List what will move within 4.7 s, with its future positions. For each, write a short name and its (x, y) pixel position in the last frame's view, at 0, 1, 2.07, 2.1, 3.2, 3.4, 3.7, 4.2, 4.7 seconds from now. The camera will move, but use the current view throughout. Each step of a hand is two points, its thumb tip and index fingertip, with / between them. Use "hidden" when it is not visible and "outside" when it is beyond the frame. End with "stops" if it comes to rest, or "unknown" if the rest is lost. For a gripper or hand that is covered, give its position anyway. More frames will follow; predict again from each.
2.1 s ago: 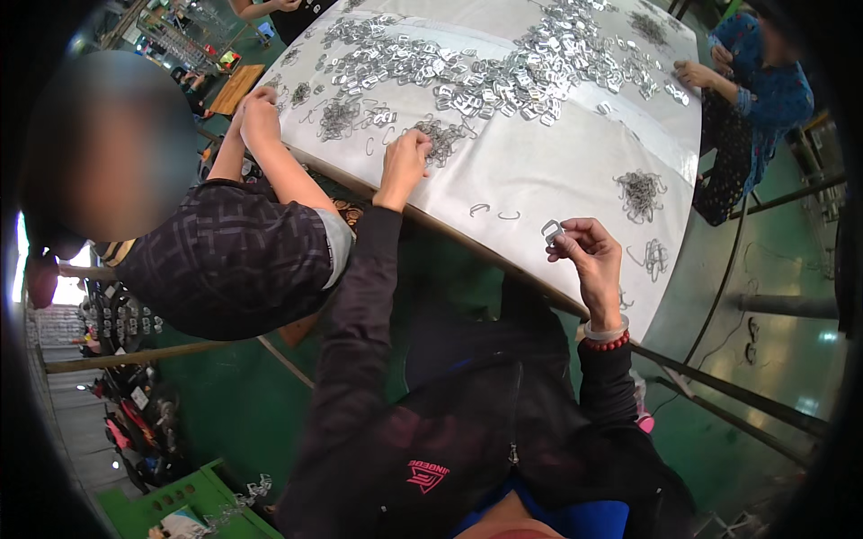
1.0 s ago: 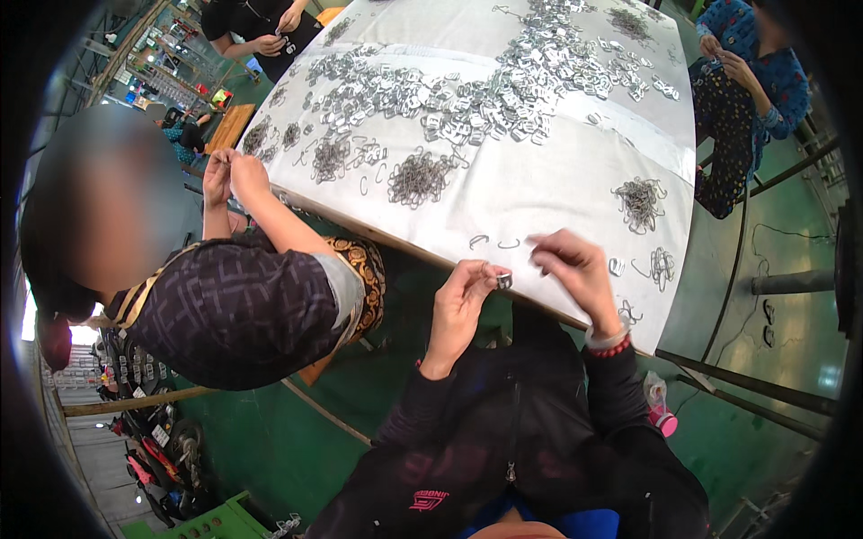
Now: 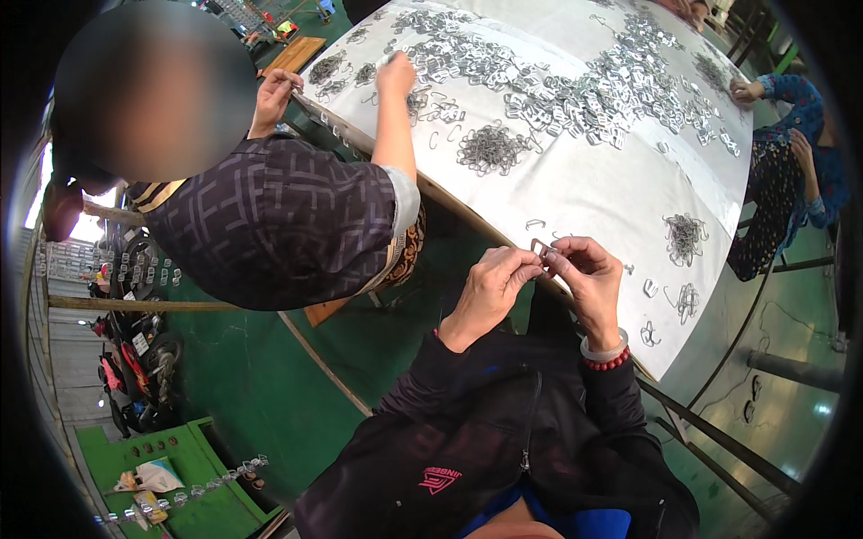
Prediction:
chain of metal buckles and wire hooks: (541, 259) (534, 274) (527, 278) (526, 277) (523, 279) (523, 277) (526, 282) (533, 297) (518, 318)
left hand: (538, 269)/(534, 261) (453, 160)/(452, 158) (521, 270)/(520, 263) (519, 271)/(518, 264) (514, 286)/(512, 279) (514, 292)/(512, 283) (479, 212)/(486, 200) (530, 148)/(524, 146) (523, 140)/(523, 139)
right hand: (552, 255)/(552, 245) (543, 278)/(547, 270) (545, 273)/(544, 257) (551, 271)/(548, 255) (532, 274)/(532, 264) (533, 277)/(533, 264) (537, 287)/(538, 276) (544, 304)/(543, 294) (534, 319)/(533, 311)

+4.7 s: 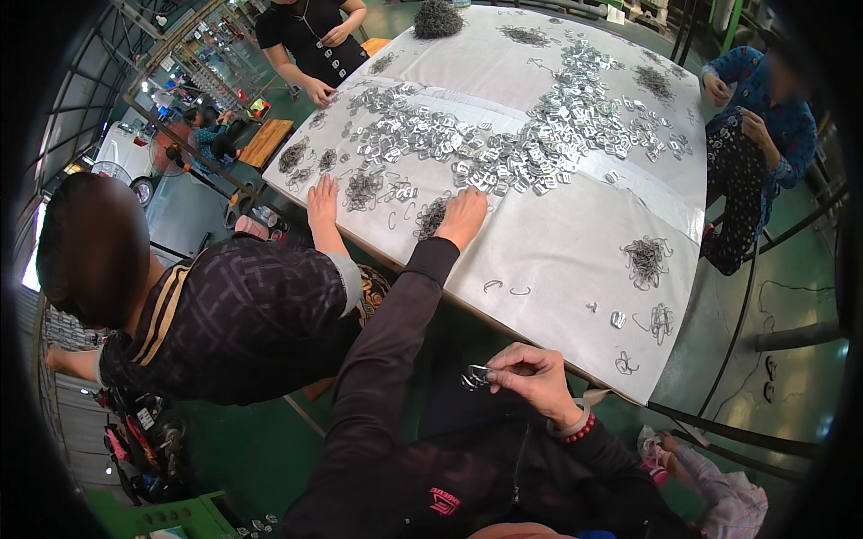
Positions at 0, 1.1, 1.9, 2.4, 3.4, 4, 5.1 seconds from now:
chain of metal buckles and wire hooks: (476, 377) (468, 330) (462, 353) (470, 358) (496, 350) stops
left hand: (475, 204)/(475, 203) (466, 327)/(460, 323) (450, 349)/(444, 345) (465, 356)/(464, 351) (476, 205)/(467, 209) (459, 237)/(458, 234) (496, 344)/(493, 339)
right hand: (492, 375)/(489, 369) (507, 323)/(494, 306) (542, 182)/(549, 182) (506, 304)/(511, 302) (507, 351)/(504, 343) (510, 355)/(509, 347) (504, 350)/(502, 338)

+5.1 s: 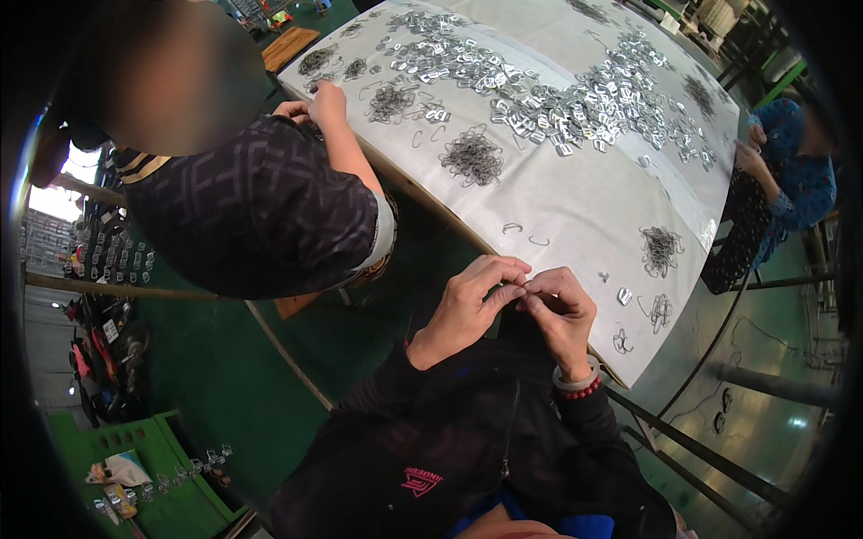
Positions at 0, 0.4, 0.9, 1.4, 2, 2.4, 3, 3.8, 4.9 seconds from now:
chain of metal buckles and wire hooks: (522, 294) (492, 287) (497, 297) (513, 278) (503, 275) (506, 273) (510, 283) (496, 283) (502, 274)
silver metal buckle: hidden hidden (568, 205) (514, 266) (506, 268) hidden hidden hidden hidden
left hand: (519, 287)/(518, 281) (487, 286)/(487, 282) (490, 291)/(488, 287) (503, 286)/(500, 278) (491, 269)/(492, 253) (471, 179)/(467, 178) (508, 273)/(501, 267) (488, 282)/(490, 278) (495, 278)/(490, 271)
right hand: (524, 295)/(526, 282) (569, 149)/(571, 147) (568, 198)/(572, 193) (527, 266)/(524, 257) (518, 274)/(521, 264) (517, 275)/(520, 267) (514, 277)/(515, 268) (607, 155)/(610, 145) (514, 270)/(512, 257)

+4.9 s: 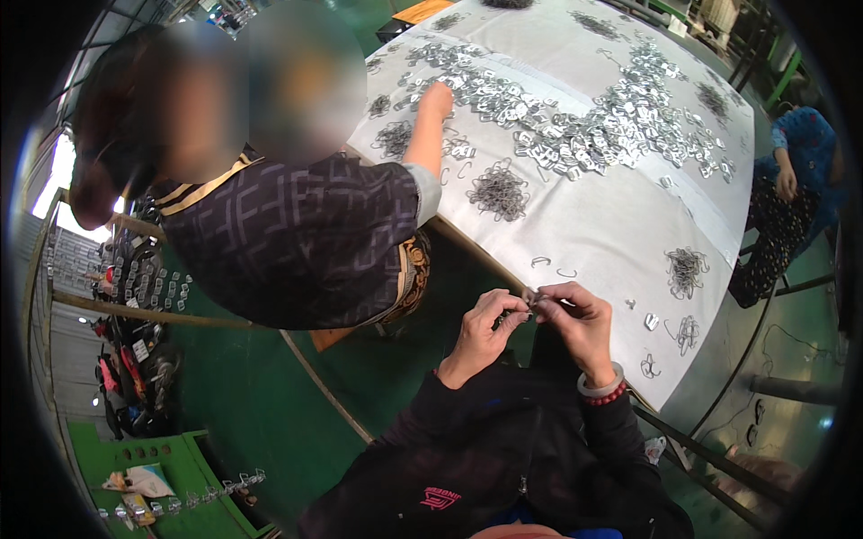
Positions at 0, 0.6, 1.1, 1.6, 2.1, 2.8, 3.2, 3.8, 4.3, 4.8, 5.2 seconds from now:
chain of metal buckles and wire hooks: (530, 309) (522, 313) (512, 338) (541, 309) (546, 308) (530, 312) (524, 304) (536, 286) (501, 324) hidden hidden
silver metal buckle: hidden hidden hidden hidden hidden hidden (583, 222) (536, 277) hidden hidden hidden
left hand: (524, 312)/(519, 306) (510, 216)/(510, 212) (538, 176)/(541, 172) (543, 303)/(540, 293) (535, 307)/(537, 302) (528, 319)/(525, 313) (527, 306)/(523, 299) (517, 288)/(514, 274) (410, 55)/(406, 56) (333, 122)/(332, 117) (342, 125)/(336, 121)
right hand: (542, 304)/(540, 292) (533, 319)/(532, 308) (529, 336)/(529, 326) (547, 306)/(549, 298) (563, 306)/(559, 293) (601, 173)/(592, 166) (592, 217)/(587, 214) (548, 282)/(547, 273) (512, 327)/(507, 322) (525, 309)/(518, 306) (525, 304)/(519, 304)

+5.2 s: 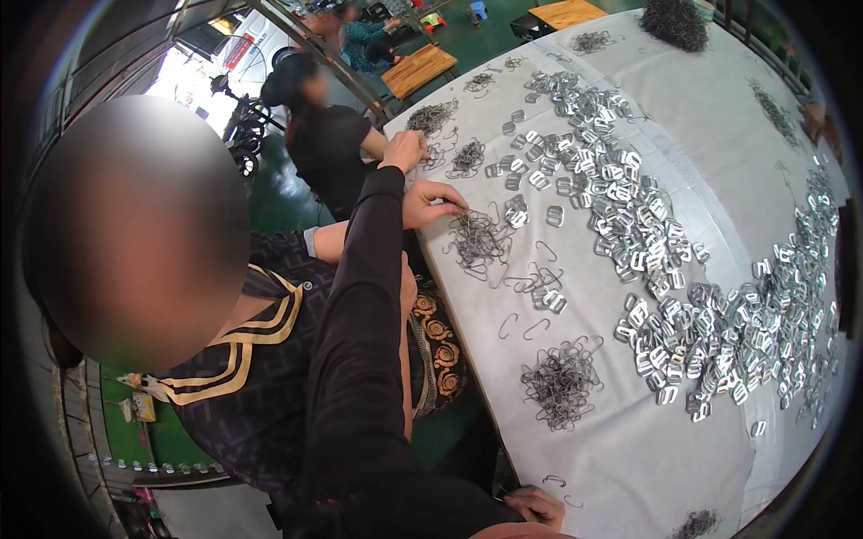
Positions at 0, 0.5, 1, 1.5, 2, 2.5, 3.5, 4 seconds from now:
chain of metal buckles and wire hooks: hidden hidden (506, 498) (498, 463) (509, 461) (508, 463) (516, 468) (506, 470)
silver metal buckle: hidden hidden (435, 126) (705, 451) outside stops
left hand: (426, 155)/(420, 149) (425, 160)/(420, 149) (430, 136)/(419, 117) (690, 433)/(715, 424) outside (591, 377)/(587, 368) (571, 350)/(573, 338) (558, 404)/(562, 393)
right hand: (512, 506)/(508, 502) (510, 498)/(505, 495) (510, 497)/(504, 497) (507, 469)/(502, 459) (518, 458)/(514, 451) (518, 466)/(513, 459) (525, 469)/(522, 464) (523, 470)/(521, 462)

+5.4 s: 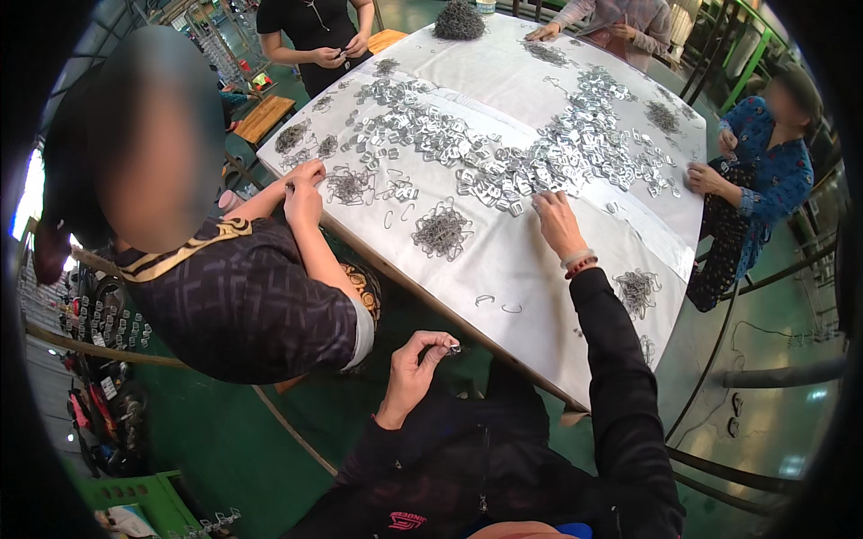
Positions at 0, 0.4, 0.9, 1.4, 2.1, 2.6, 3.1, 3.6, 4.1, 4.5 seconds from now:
chain of metal buckles and wire hooks: (452, 350) (461, 346) (469, 337) (465, 372) (470, 388) (466, 380) (466, 372) (470, 369) (486, 359) (478, 355)
silver metal buckle: hidden (512, 261) (467, 326) hidden hidden hidden hidden hidden hidden hidden
left hand: (445, 345)/(446, 342) (455, 341)/(456, 340) (466, 345)/(462, 336) (459, 254)/(456, 251) (480, 289)/(476, 286) (455, 224)/(453, 223) (416, 215)/(416, 210) (467, 300)/(464, 296) (480, 366)/(474, 358) (472, 357)/(471, 351)
right hand: (546, 211)/(538, 199) (518, 263)/(513, 251) (477, 334)/(474, 323) (474, 384)/(467, 379) (482, 390)/(475, 387) (480, 381)/(475, 377) (478, 379)/(474, 376) (484, 366)/(482, 361) (489, 362)/(489, 353) (534, 300)/(530, 290)

